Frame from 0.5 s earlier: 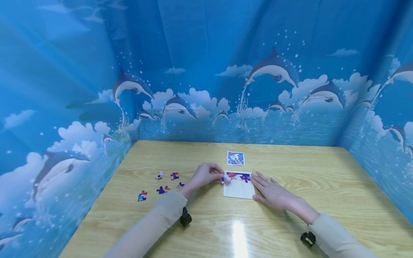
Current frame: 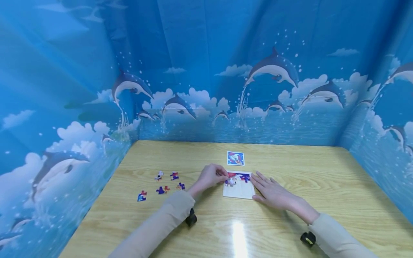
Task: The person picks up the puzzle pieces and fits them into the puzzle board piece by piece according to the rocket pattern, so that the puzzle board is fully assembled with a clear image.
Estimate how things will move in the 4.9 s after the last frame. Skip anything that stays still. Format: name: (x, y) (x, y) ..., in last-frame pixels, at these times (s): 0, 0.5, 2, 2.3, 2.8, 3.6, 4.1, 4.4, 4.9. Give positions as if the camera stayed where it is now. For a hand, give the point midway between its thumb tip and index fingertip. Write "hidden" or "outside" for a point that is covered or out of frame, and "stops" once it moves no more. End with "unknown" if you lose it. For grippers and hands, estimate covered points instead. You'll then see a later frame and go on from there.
white puzzle piece with dark and red marks: (159, 176) (159, 176) (159, 176) (159, 176) (159, 176) (160, 175) (158, 173) (168, 166) (196, 162)
left hand: (227, 179) (229, 182) (205, 158) (188, 155) (164, 161) (159, 176) (158, 170) (167, 161) (193, 157)

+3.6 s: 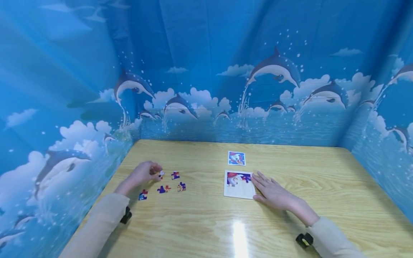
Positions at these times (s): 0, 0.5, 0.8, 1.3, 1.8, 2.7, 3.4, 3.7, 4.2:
white puzzle piece with dark and red marks: (161, 174) (159, 173) (168, 165) (197, 162) (216, 163) (238, 181) stops
left hand: (160, 175) (159, 169) (168, 160) (194, 156) (215, 159) (239, 173) (240, 179) (239, 181) (238, 178)

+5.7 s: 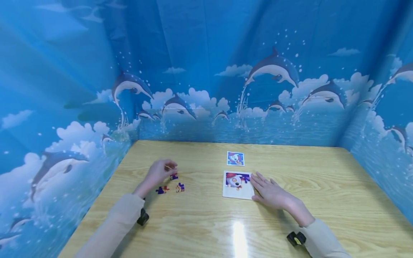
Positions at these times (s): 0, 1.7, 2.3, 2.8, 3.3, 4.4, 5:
purple and red puzzle piece: (174, 176) (210, 168) (236, 174) (246, 183) stops
left hand: (176, 169) (209, 165) (235, 173) (243, 182) (243, 182) (229, 162) (189, 157)

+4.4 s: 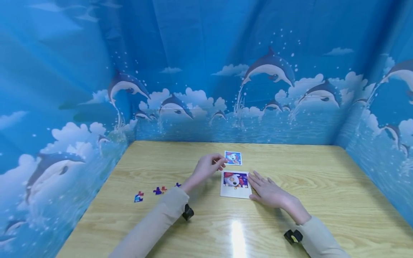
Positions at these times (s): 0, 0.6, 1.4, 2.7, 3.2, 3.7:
light blue and red puzzle piece: (139, 196) (139, 196) (139, 196) (152, 187) (175, 179) (198, 178)
left hand: (226, 162) (186, 157) (146, 185) (152, 181) (174, 174) (198, 173)

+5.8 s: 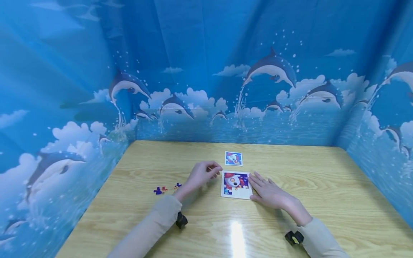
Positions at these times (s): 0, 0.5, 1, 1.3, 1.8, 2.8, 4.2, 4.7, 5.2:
indigo and orange puzzle piece: (161, 191) (161, 191) (161, 191) (161, 191) (161, 190) (187, 177) (236, 188) (237, 191) (237, 191)
left hand: (221, 169) (195, 163) (171, 174) (160, 185) (158, 192) (184, 174) (234, 184) (235, 188) (235, 188)

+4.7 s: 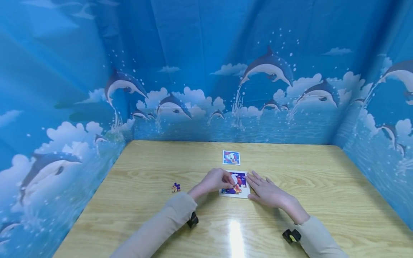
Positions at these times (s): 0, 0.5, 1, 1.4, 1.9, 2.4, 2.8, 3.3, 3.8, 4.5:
purple and yellow puzzle piece: (176, 188) (176, 188) (176, 188) (176, 188) (176, 188) (176, 187) (178, 187) (187, 185) (212, 176) (238, 186)
left hand: (233, 188) (232, 187) (223, 169) (200, 163) (179, 177) (176, 189) (177, 188) (187, 179) (213, 171) (240, 178)

